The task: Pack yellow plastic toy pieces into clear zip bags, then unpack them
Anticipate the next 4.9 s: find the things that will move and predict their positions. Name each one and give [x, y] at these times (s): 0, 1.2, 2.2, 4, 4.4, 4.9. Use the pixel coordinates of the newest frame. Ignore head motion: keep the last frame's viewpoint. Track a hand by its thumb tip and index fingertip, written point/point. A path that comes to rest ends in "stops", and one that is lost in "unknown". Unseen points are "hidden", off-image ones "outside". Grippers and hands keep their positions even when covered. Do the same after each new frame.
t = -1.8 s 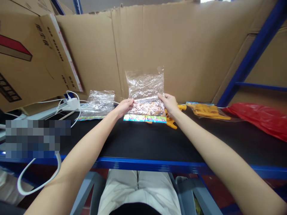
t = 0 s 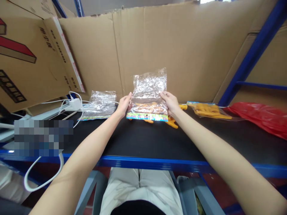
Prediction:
clear zip bag with colorful header: [148, 97] [145, 107] [149, 104] [99, 104] stops
left hand: [131, 93]/[133, 98] [132, 94]/[130, 101] [127, 92]/[127, 92] [104, 119]/[107, 112] [115, 115]/[110, 111] [119, 113]/[114, 109]
right hand: [159, 93]/[160, 95] [160, 93]/[161, 99] [166, 90]/[164, 95] [149, 115]/[146, 108] stops

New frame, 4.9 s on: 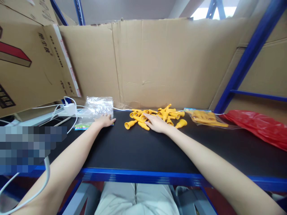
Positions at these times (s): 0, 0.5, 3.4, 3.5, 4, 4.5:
clear zip bag with colorful header: [206, 118] [206, 118] [209, 120] [209, 119] [177, 96] [145, 115]
bunch of yellow plastic toy pieces: [206, 119] [206, 119] [212, 122] [211, 122] [178, 97] [142, 115]
right hand: [146, 122]/[143, 114] [146, 121]/[143, 114] [193, 115]/[198, 111] [194, 114]/[201, 110] [178, 101]/[182, 96] [152, 115]/[149, 111]

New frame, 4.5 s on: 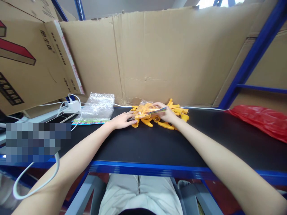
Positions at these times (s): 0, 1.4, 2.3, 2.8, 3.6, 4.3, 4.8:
clear zip bag with colorful header: [148, 110] [146, 107] [147, 106] [147, 102] [146, 103] [148, 96] [149, 94]
bunch of yellow plastic toy pieces: [144, 111] [146, 110] [147, 108] [147, 105] [146, 109] [148, 105] hidden
left hand: [137, 122]/[138, 116] [131, 103]/[130, 105] [134, 108]/[134, 111] [134, 108]/[133, 104] [136, 107]/[137, 106] [137, 99]/[138, 99] [142, 100]/[144, 99]
right hand: [155, 111]/[151, 107] [155, 104]/[154, 107] [155, 100]/[157, 105] [156, 96]/[154, 97] [157, 96]/[155, 98] [161, 90]/[160, 92] [167, 88]/[161, 84]

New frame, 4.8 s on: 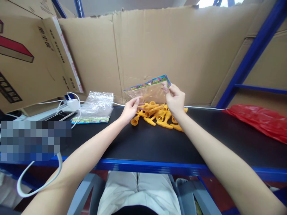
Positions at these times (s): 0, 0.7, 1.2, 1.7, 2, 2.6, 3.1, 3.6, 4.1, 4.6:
clear zip bag with colorful header: [148, 93] [147, 88] [143, 104] [146, 107] [147, 105] [146, 113] [144, 117] [154, 96] [154, 91] [152, 92]
left hand: [141, 98]/[143, 98] [129, 96]/[131, 90] [130, 99]/[131, 98] [130, 95]/[134, 101] [133, 96]/[135, 101] [124, 92]/[128, 96] [121, 90]/[127, 95] [137, 101]/[136, 107] [141, 102]/[144, 108] [146, 108]/[144, 112]
right hand: [166, 87]/[160, 83] [175, 89]/[160, 88] [162, 90]/[161, 95] [156, 96]/[156, 99] [160, 93]/[158, 96] [156, 97]/[155, 100] [153, 105]/[154, 108] [166, 94]/[166, 97] [165, 99]/[163, 99] [162, 100]/[161, 99]

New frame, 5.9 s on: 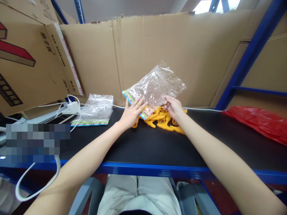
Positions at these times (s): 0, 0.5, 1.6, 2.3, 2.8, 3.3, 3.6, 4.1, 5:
clear zip bag with colorful header: [154, 91] [143, 93] [97, 107] [97, 106] [95, 110] stops
yellow plastic toy piece: hidden hidden hidden hidden hidden [150, 116] [147, 113] [149, 108] [146, 110]
left hand: [135, 113]/[148, 102] [133, 110]/[146, 101] [103, 120]/[103, 115] [107, 114]/[110, 106] [142, 118]/[150, 114] [149, 122]/[150, 116] [146, 118]/[148, 113] [146, 113]/[147, 110] [144, 112]/[143, 112]
right hand: [166, 97]/[165, 98] [161, 99]/[159, 99] [155, 111]/[152, 112] [155, 111]/[151, 111] [155, 112]/[150, 112] [153, 114]/[148, 112] [151, 114]/[147, 111] [155, 110]/[150, 104] [149, 112]/[146, 109]

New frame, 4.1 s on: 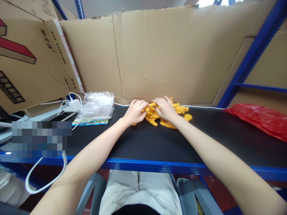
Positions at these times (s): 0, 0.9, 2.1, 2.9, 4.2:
yellow plastic toy piece: [150, 106] [147, 107] [147, 105] [146, 106] [123, 105]
left hand: [148, 110]/[149, 108] [145, 109]/[144, 110] [143, 107]/[144, 103] [140, 108]/[141, 102] [120, 108]/[120, 105]
right hand: [157, 107]/[151, 102] [151, 110]/[147, 107] [156, 106]/[154, 103] [155, 108]/[153, 105] [153, 112]/[154, 110]

